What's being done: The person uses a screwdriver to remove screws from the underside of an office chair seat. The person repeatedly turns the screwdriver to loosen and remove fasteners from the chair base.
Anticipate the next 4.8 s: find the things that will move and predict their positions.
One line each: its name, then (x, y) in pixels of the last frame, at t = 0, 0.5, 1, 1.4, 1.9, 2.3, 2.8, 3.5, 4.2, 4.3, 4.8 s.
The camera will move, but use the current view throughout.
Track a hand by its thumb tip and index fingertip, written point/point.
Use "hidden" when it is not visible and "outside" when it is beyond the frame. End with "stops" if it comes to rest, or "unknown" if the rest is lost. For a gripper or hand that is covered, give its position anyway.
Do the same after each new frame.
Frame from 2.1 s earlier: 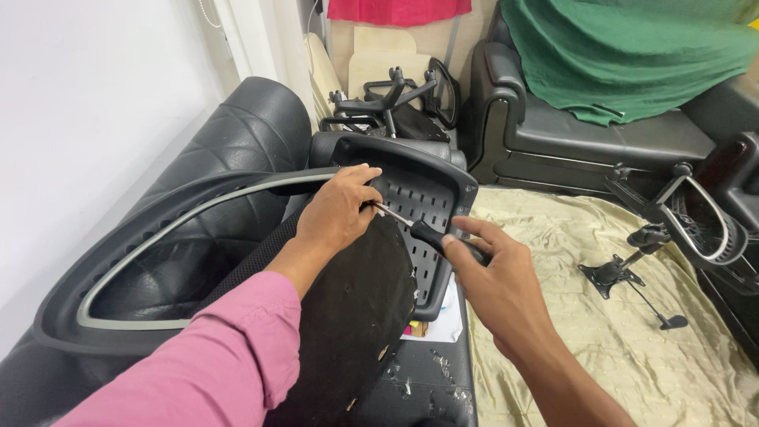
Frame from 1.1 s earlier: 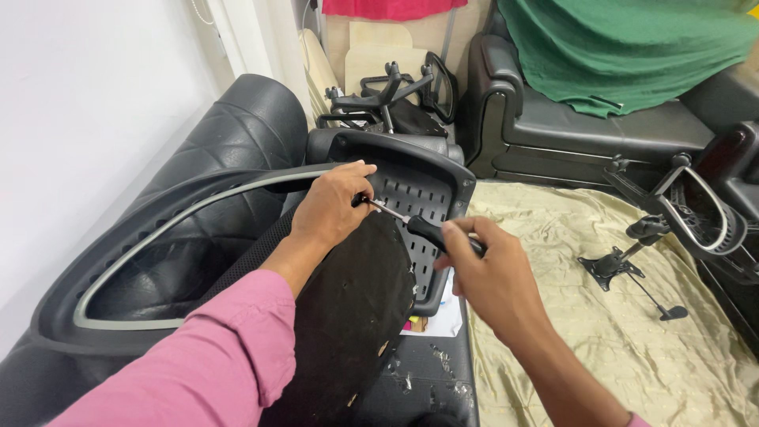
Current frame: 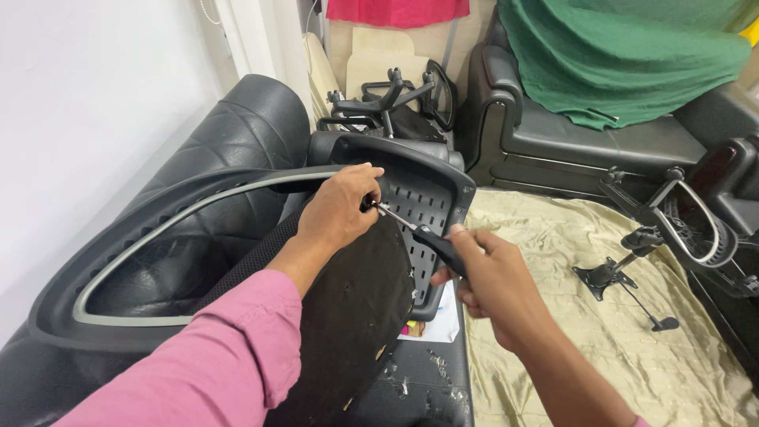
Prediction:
black-handled screwdriver: (427, 237) (422, 251) (435, 226) (431, 227) (428, 228) (431, 229) (439, 223) (431, 233) stops
right hand: (455, 230)/(446, 249) (434, 226)/(429, 258) (471, 228)/(464, 238) (464, 230)/(456, 239) (460, 229)/(454, 240) (446, 238)/(444, 233) (455, 226)/(454, 229) (452, 232)/(446, 232) (452, 229)/(462, 218) (461, 221)/(449, 232) (466, 211)/(448, 230)

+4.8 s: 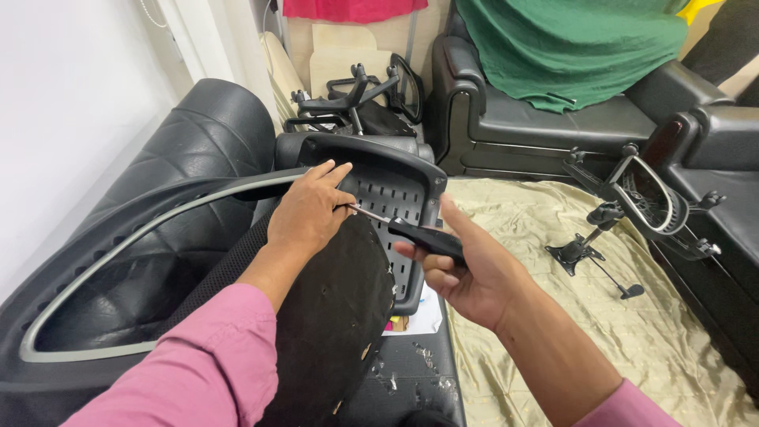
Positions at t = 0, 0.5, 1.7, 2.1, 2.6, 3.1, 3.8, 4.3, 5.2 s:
right hand: (435, 206)/(420, 227) (458, 202)/(434, 222) (426, 229)/(418, 249) (436, 223)/(414, 247) (423, 219)/(417, 223) (426, 222)/(418, 235) (423, 240)/(415, 238) (427, 225)/(425, 224) (456, 203)/(423, 229)

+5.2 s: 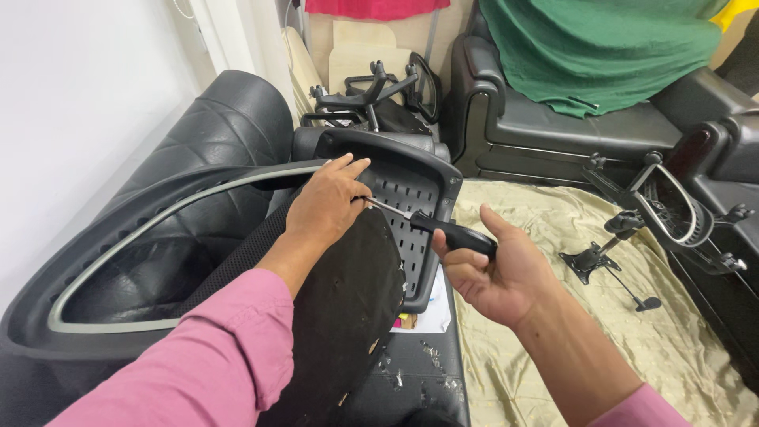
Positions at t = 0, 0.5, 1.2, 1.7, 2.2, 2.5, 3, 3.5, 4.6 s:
right hand: (475, 199)/(439, 224) (441, 217)/(435, 217) (428, 221)/(443, 208) (432, 225)/(440, 215) (438, 223)/(434, 221) (433, 242)/(437, 226) (439, 233)/(441, 206) (449, 214)/(442, 199) (441, 208)/(439, 223)

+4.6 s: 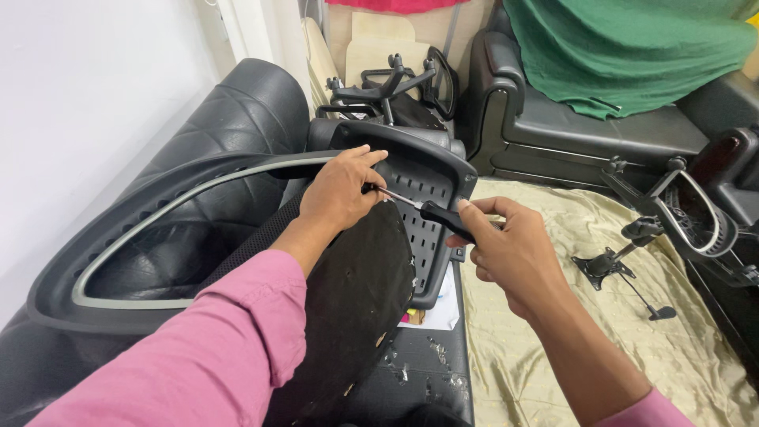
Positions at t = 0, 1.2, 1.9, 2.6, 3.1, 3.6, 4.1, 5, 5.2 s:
right hand: (460, 202)/(457, 217) (448, 226)/(459, 200) (488, 195)/(460, 218) (501, 191)/(459, 219) (496, 192)/(470, 216) (489, 200)/(468, 213) (465, 221)/(475, 188) (474, 190)/(449, 221) (456, 216)/(472, 187)

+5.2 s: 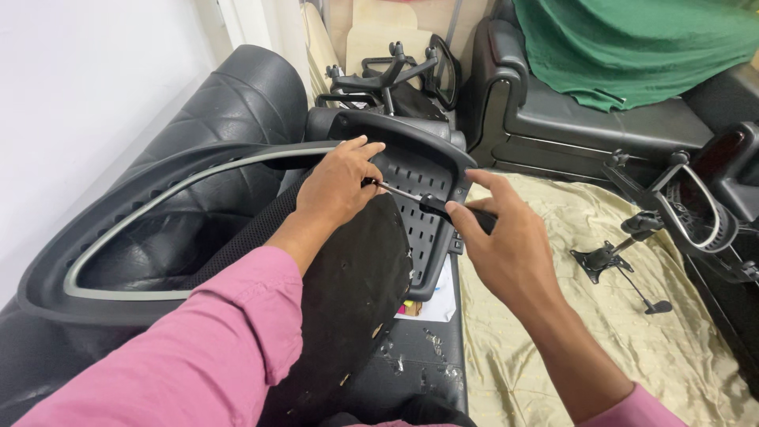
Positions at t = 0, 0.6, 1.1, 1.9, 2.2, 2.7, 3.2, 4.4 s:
right hand: (454, 210)/(471, 182) (459, 225)/(473, 190) (455, 227)/(466, 202) (497, 195)/(471, 215) (453, 225)/(472, 184) (453, 233)/(474, 189) (477, 210)/(472, 202) (456, 230)/(471, 193)

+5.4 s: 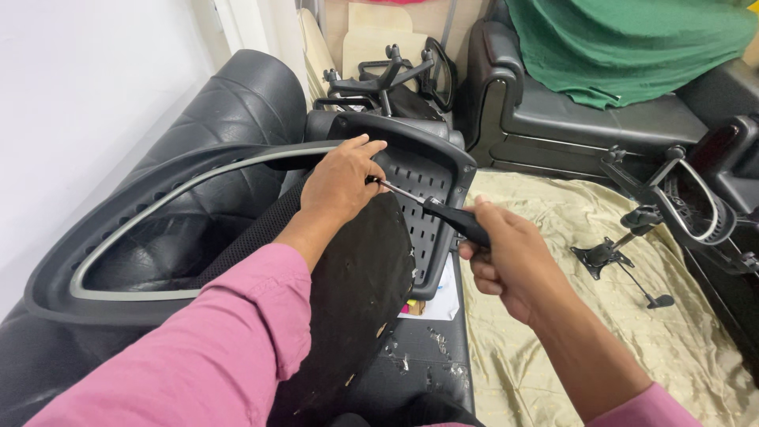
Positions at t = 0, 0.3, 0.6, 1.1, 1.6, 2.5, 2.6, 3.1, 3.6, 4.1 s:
right hand: (480, 205)/(464, 216) (470, 208)/(466, 202) (469, 216)/(471, 210) (463, 214)/(457, 219) (488, 200)/(471, 237) (476, 215)/(471, 220) (490, 211)/(461, 236) (469, 213)/(467, 218) (470, 220)/(484, 201) (468, 230)/(475, 215)

